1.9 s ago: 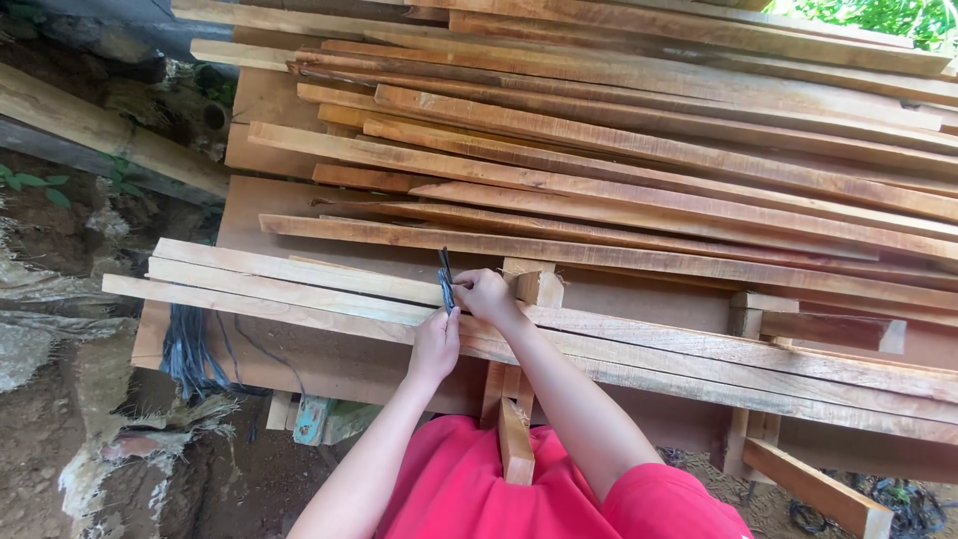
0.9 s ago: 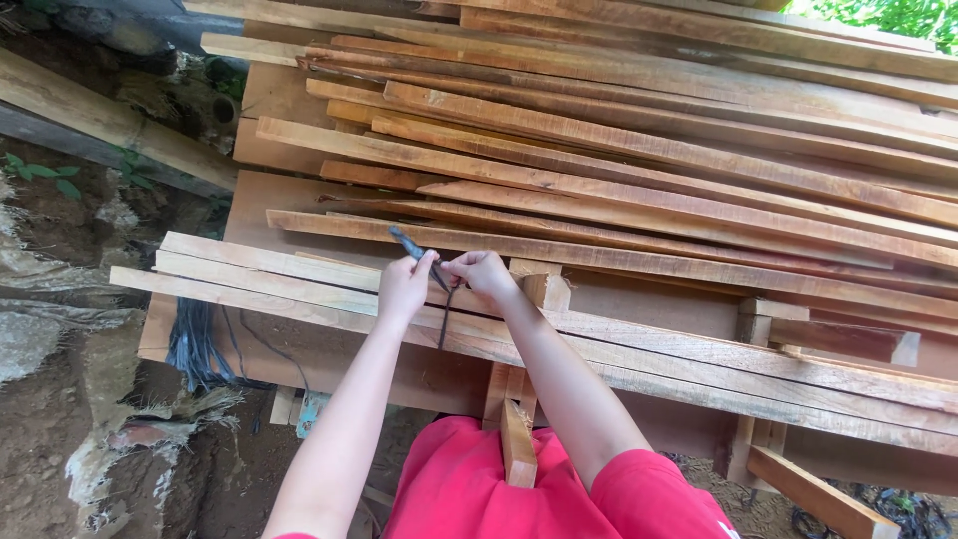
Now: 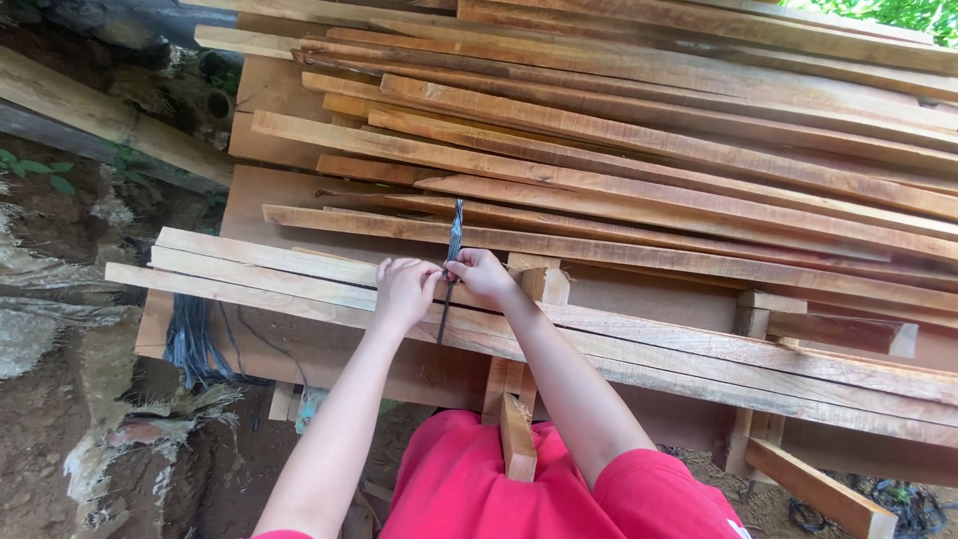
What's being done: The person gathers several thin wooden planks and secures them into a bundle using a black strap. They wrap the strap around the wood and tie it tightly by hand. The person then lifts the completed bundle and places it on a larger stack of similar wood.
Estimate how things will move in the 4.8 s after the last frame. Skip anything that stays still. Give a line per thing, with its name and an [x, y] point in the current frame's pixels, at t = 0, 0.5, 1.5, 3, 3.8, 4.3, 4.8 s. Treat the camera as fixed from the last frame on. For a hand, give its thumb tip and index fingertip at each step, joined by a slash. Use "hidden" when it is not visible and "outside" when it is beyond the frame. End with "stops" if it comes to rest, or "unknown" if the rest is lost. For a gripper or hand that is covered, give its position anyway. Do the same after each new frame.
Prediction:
left hand: [440, 276]/[440, 274] [440, 274]/[439, 276] [448, 273]/[443, 275] [434, 253]/[428, 260] [437, 246]/[451, 266] [444, 243]/[452, 269] [474, 340]/[457, 289]
right hand: [448, 266]/[448, 271] [449, 278]/[449, 271] [448, 290]/[455, 286] [448, 304]/[455, 306] [444, 297]/[456, 297] [446, 298]/[452, 300] [569, 393]/[591, 345]

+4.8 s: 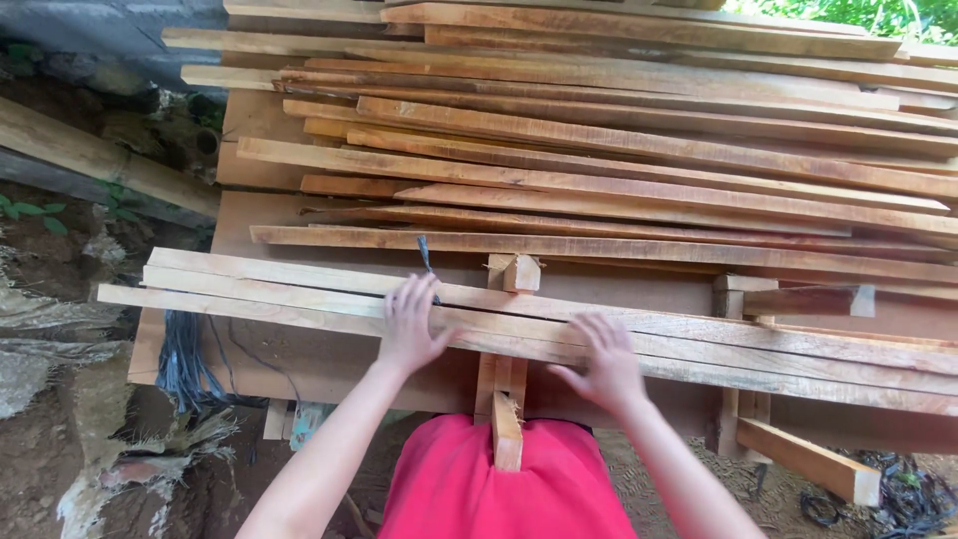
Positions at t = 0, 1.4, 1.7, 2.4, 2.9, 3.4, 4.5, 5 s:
black plastic strap: hidden hidden hidden hidden hidden [229, 376] [241, 343] [424, 302]
left hand: [459, 328]/[438, 279] [478, 358]/[483, 298] [436, 341]/[421, 317] [188, 381]/[190, 375] [200, 373]/[191, 370] [234, 401]/[233, 398] [262, 357]/[268, 359] [396, 323]/[407, 319]
right hand: [552, 370]/[569, 321] [613, 375]/[625, 307] [517, 354]/[514, 344] [217, 370]/[221, 358] [216, 351]/[222, 344] [210, 351]/[229, 353] [208, 332]/[221, 334] [422, 297]/[418, 304]

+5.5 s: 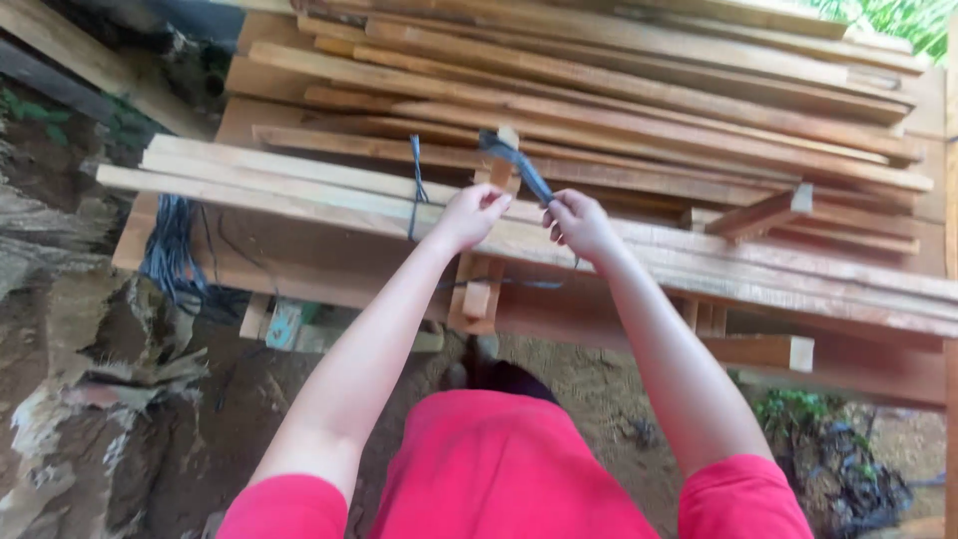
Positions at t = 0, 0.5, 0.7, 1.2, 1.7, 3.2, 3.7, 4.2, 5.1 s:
black plastic strap: [557, 217] [656, 263] [580, 327] [572, 361] [547, 363] [635, 234] [625, 247] [625, 277] [613, 277]
left hand: [508, 201]/[509, 200] [607, 225]/[599, 221] [613, 215]/[598, 207] [612, 228]/[587, 233] [596, 267]/[579, 261] [626, 217]/[641, 209] [628, 239]/[613, 249] [631, 240]/[618, 248] [623, 250]/[623, 248]
right hand: [555, 203]/[544, 205] [660, 262]/[646, 255] [594, 330]/[590, 337] [609, 308]/[596, 312] [593, 327]/[586, 322] [632, 231]/[622, 239] [629, 263]/[635, 267] [642, 285]/[626, 301] [624, 257]/[613, 268]

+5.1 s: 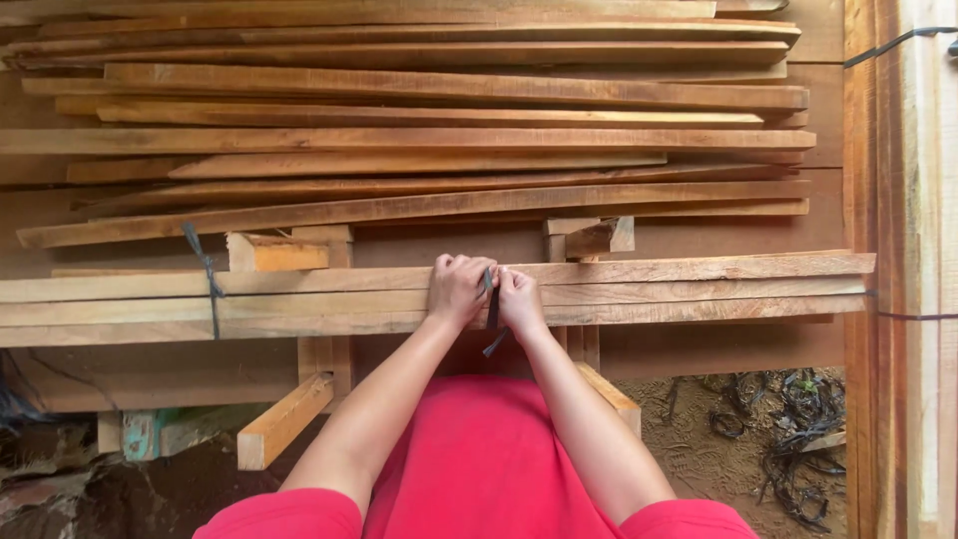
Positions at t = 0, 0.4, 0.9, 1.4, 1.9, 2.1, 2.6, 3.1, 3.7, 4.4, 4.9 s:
black plastic strap: [493, 299] [492, 294] [494, 292] [493, 292] [493, 291] [493, 292] [499, 288] [508, 276] [497, 255] [510, 266] [508, 263]
left hand: [495, 271]/[496, 267] [495, 268]/[496, 266] [497, 269]/[498, 264] [491, 277]/[494, 265] [491, 280]/[492, 264] [491, 276]/[493, 265] [493, 233]/[494, 250] [500, 248]/[502, 254] [496, 245]/[496, 265] [499, 226]/[489, 243] [495, 246]/[496, 259]
right hand: [504, 271]/[493, 288] [503, 269]/[493, 288] [504, 268]/[495, 287] [505, 268]/[495, 288] [504, 266]/[495, 286] [504, 266]/[495, 284] [512, 261]/[501, 280] [522, 229]/[511, 236] [489, 271]/[496, 263] [514, 261]/[505, 258] [508, 228]/[505, 227]

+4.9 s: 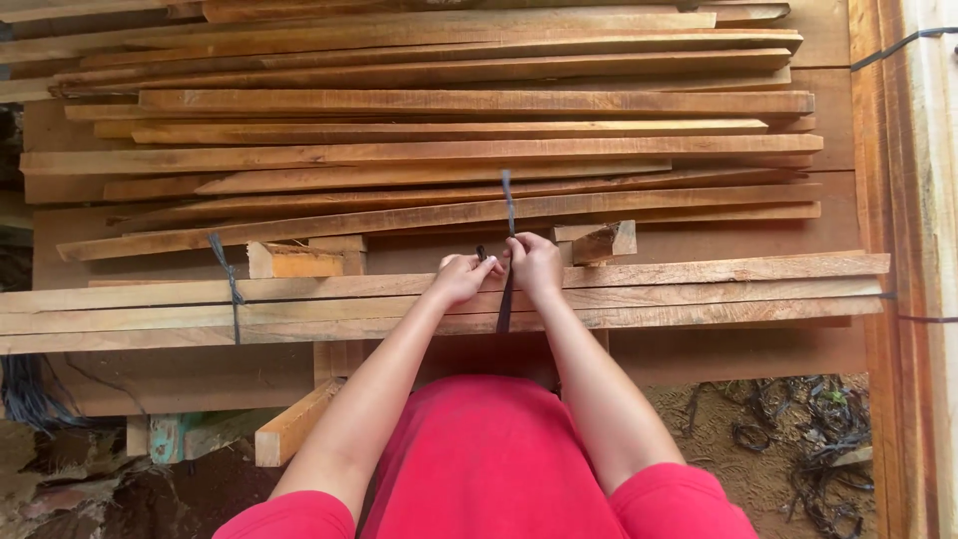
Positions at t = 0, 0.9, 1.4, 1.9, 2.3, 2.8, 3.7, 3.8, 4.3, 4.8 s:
right hand: [508, 242]/[506, 241] [489, 281]/[500, 277] [501, 273]/[501, 271] [498, 275]/[493, 280] [503, 267]/[492, 282] [506, 267]/[512, 273] [501, 285]/[498, 290] [494, 286]/[493, 294] [490, 295]/[488, 288] [500, 288]/[496, 271]

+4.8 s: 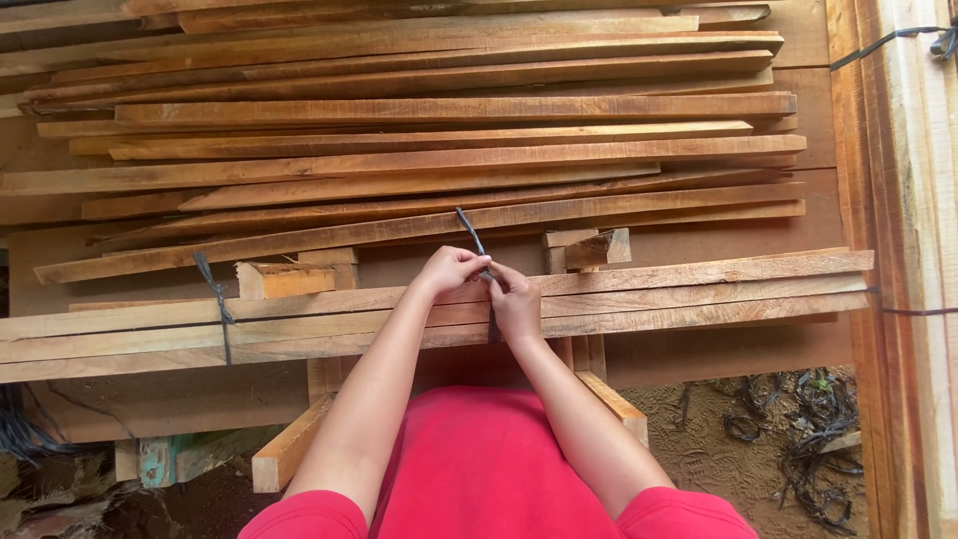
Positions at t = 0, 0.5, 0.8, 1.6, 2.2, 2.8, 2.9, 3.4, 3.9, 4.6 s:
left hand: [488, 262]/[486, 271] [487, 247]/[488, 253] [487, 236]/[493, 249] [494, 238]/[497, 241] [494, 266]/[495, 270] [494, 274]/[494, 275] stops
right hand: [490, 284]/[485, 266] [485, 275]/[480, 277] [482, 298]/[479, 297] [488, 297]/[485, 301] [492, 285]/[491, 285] [516, 255]/[511, 274] [495, 271]/[506, 302] [474, 295]/[490, 317] [499, 292]/[502, 297] [491, 294]/[504, 306]

